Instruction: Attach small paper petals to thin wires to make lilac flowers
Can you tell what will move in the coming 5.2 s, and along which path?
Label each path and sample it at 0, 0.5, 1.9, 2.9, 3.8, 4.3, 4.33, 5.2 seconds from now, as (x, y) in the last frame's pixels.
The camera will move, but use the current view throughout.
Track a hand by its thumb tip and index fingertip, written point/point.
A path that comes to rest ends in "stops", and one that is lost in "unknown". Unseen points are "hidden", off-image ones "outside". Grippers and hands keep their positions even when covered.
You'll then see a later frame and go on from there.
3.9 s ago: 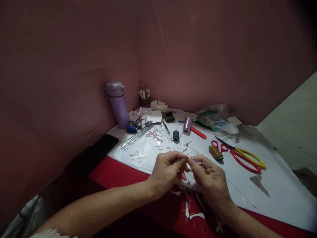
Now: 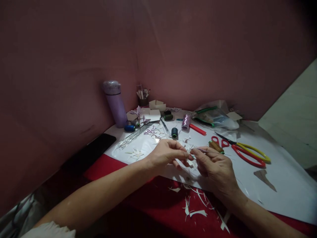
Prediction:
thin wire wrapped in lilac thread: (200, 150) (200, 150) (198, 152) (196, 152) (192, 150) (183, 147) (183, 147) (186, 152)
left hand: (193, 156)/(187, 155) (191, 156)/(186, 157) (194, 152)/(189, 156) (191, 151)/(187, 156) (187, 150)/(186, 155) (179, 148)/(180, 152) (180, 148)/(181, 153) (184, 151)/(184, 158)
right hand: (193, 149)/(193, 157) (192, 149)/(193, 157) (190, 150)/(192, 155) (189, 151)/(191, 157) (187, 151)/(189, 155) (182, 157)/(184, 164) (183, 156)/(186, 163) (188, 157)/(185, 161)

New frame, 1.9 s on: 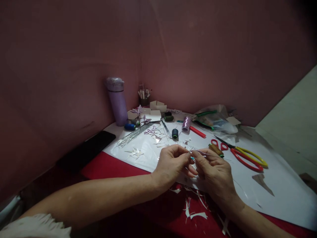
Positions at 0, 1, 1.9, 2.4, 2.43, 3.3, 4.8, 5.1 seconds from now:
thin wire wrapped in lilac thread: (200, 153) (198, 152) (195, 151) (185, 147) (185, 147) (189, 152) (190, 134) (196, 135)
left hand: (196, 153)/(191, 156) (194, 152)/(189, 156) (190, 150)/(189, 155) (181, 148)/(182, 152) (182, 148)/(183, 153) (186, 151)/(186, 159) (187, 133)/(187, 139) (192, 133)/(191, 138)
right hand: (192, 150)/(194, 156) (192, 151)/(193, 158) (189, 151)/(191, 156) (185, 157)/(185, 165) (185, 156)/(188, 164) (191, 157)/(187, 162) (191, 139)/(188, 145) (192, 129)/(191, 136)

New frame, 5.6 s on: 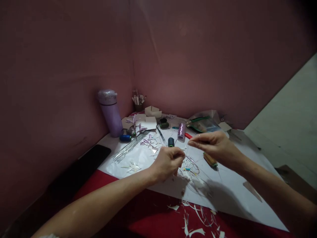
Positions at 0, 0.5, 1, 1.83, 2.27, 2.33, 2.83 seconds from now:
thin wire wrapped in lilac thread: (191, 160) (191, 161) (174, 144) (161, 130) (165, 141) (168, 146) (172, 156)
dark teal thread spool: (171, 142) (171, 142) (171, 142) (171, 142) (171, 142) (171, 142) (179, 142)
left hand: (184, 157)/(184, 161) (184, 158)/(185, 162) (165, 142)/(166, 149) (154, 131)/(159, 132) (158, 140)/(163, 142) (159, 144)/(165, 145) (157, 157)/(171, 151)
right hand: (190, 145)/(189, 150) (194, 148)/(193, 148) (198, 160)/(193, 159) (202, 155)/(187, 152) (217, 158)/(208, 159) (219, 151)/(207, 146) (178, 141)/(178, 138)

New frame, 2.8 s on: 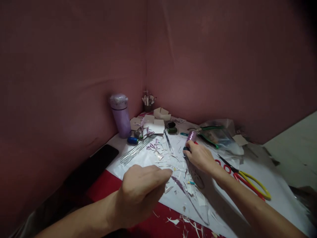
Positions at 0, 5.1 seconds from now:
dark teal thread spool: (186, 151) (246, 160)
right hand: (185, 150)/(185, 147) (235, 161)/(223, 145)

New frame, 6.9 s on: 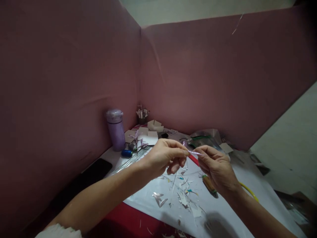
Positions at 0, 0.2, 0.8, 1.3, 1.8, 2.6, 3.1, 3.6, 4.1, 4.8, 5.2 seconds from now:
thin wire wrapped in lilac thread: (195, 153) (203, 167) (202, 172) (198, 173) (188, 170) (183, 166) (184, 166) (187, 169) (175, 156) (177, 159) (177, 159)
left hand: (191, 153)/(189, 156) (198, 165)/(196, 170) (196, 171)/(195, 176) (189, 173)/(194, 175) (182, 169)/(186, 170) (175, 167)/(179, 169) (179, 167)/(181, 170) (183, 167)/(182, 172) (169, 156)/(171, 161) (171, 158)/(174, 163) (172, 157)/(174, 163)
right hand: (195, 150)/(195, 155) (192, 150)/(192, 154) (196, 147)/(197, 151) (200, 154)/(188, 151) (189, 166)/(195, 173) (187, 177)/(179, 173) (190, 174)/(186, 173) (184, 160)/(186, 165) (181, 168)/(179, 167) (185, 168)/(180, 163) (176, 168)/(175, 171)

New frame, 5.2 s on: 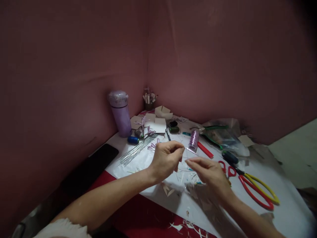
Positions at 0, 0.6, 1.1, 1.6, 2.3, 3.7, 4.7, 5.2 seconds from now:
thin wire wrapped in lilac thread: (191, 151) (194, 155) (192, 155) (187, 150) (191, 153) (181, 141) (186, 145) (192, 157)
left hand: (185, 149)/(187, 156) (188, 154)/(190, 160) (183, 155)/(187, 161) (180, 149)/(182, 155) (185, 150)/(186, 157) (174, 136)/(176, 139) (183, 143)/(181, 147) (189, 154)/(187, 159)
right hand: (187, 160)/(186, 163) (191, 148)/(190, 151) (199, 142)/(195, 144) (180, 168)/(176, 166) (182, 159)/(178, 162) (202, 153)/(197, 154) (182, 148)/(182, 138) (188, 144)/(188, 146)

